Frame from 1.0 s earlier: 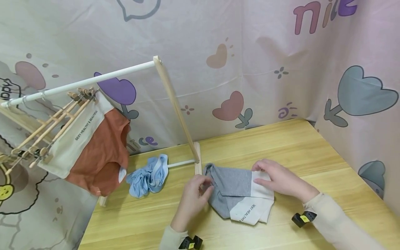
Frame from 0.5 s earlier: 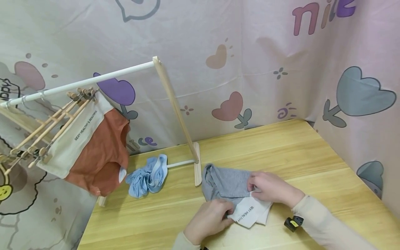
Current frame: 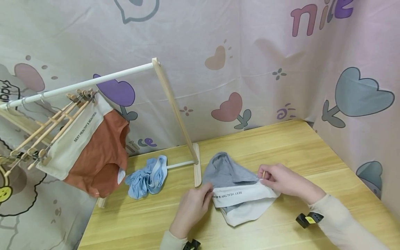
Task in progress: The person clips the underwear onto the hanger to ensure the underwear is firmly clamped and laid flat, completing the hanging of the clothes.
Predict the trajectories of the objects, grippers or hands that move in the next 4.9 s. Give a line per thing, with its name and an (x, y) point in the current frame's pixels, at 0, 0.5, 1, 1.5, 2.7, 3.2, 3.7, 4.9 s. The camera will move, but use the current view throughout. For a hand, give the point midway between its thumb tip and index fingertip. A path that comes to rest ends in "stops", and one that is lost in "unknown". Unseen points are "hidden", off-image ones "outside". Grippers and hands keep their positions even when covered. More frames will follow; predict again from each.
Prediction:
gray underwear with white waistband: (239, 189) (238, 190) (238, 186) (242, 192) (244, 202) (246, 203) (245, 193) (250, 192)
left hand: (209, 197) (214, 215) (199, 204) (196, 200) (189, 196) (214, 207) (217, 205) (230, 225)
right hand: (257, 183) (251, 187) (257, 179) (279, 201) (280, 216) (236, 165) (245, 157) (253, 158)

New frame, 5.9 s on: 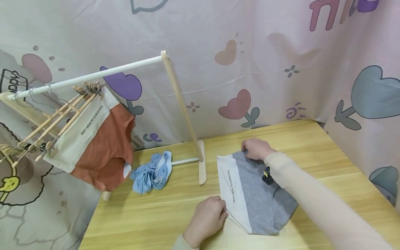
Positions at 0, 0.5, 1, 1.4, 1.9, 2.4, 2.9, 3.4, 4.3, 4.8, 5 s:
left hand: (221, 218) (216, 219) (222, 209) (221, 203) (222, 208) (224, 220) (223, 226) (219, 222) (230, 226) (231, 229) (234, 227)
right hand: (242, 155) (247, 154) (247, 155) (247, 155) (247, 154) (231, 153) (225, 156) (221, 153) (232, 170) (260, 183) (263, 182)

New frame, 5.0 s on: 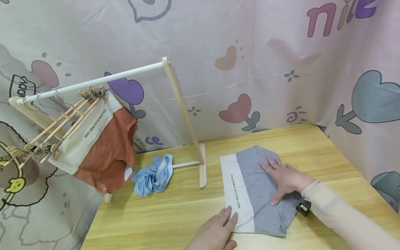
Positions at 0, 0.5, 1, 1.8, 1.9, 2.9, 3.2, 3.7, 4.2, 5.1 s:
wooden clip hanger: (54, 123) (54, 123) (54, 123) (54, 123) (54, 123) (54, 123) (54, 123) (54, 123) (58, 121) (62, 118)
left hand: (234, 231) (222, 180) (219, 160) (221, 157) (230, 164) (227, 176) (205, 186) (85, 150) (33, 143) (18, 139)
right hand: (263, 186) (244, 236) (239, 232) (239, 213) (244, 182) (245, 172) (244, 172) (245, 174) stops

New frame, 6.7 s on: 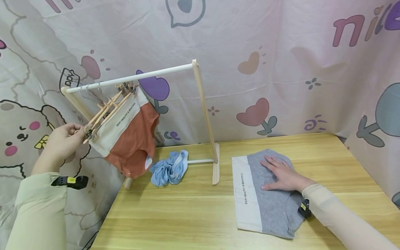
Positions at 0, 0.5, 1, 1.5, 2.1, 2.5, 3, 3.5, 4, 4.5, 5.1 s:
wooden clip hanger: (102, 111) (102, 111) (99, 111) (89, 109) (71, 121) (54, 130) (85, 134) (116, 139) (147, 143) (192, 169) (216, 178)
left hand: (79, 129) (77, 128) (75, 125) (65, 125) (42, 146) (17, 158) unknown

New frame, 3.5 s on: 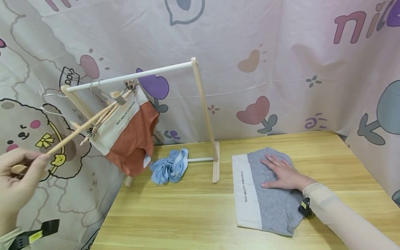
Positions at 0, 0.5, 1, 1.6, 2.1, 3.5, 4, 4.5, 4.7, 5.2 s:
gray underwear with white waistband: (268, 193) (268, 193) (268, 193) (268, 193) (268, 193) (271, 185) (270, 185) (271, 186) stops
wooden clip hanger: (116, 137) (147, 141) (192, 168) (216, 177) (219, 178) (224, 184) stops

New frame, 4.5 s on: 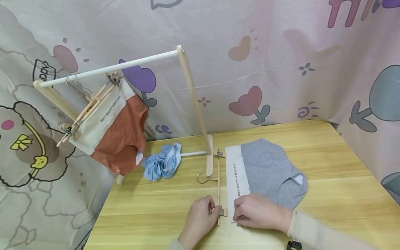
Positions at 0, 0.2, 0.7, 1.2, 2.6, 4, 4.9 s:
left hand: (214, 211) (218, 213) (232, 223) (229, 225) (210, 214) (212, 216) (217, 215)
right hand: (232, 226) (232, 223) (228, 189) (227, 191) (229, 223) stops

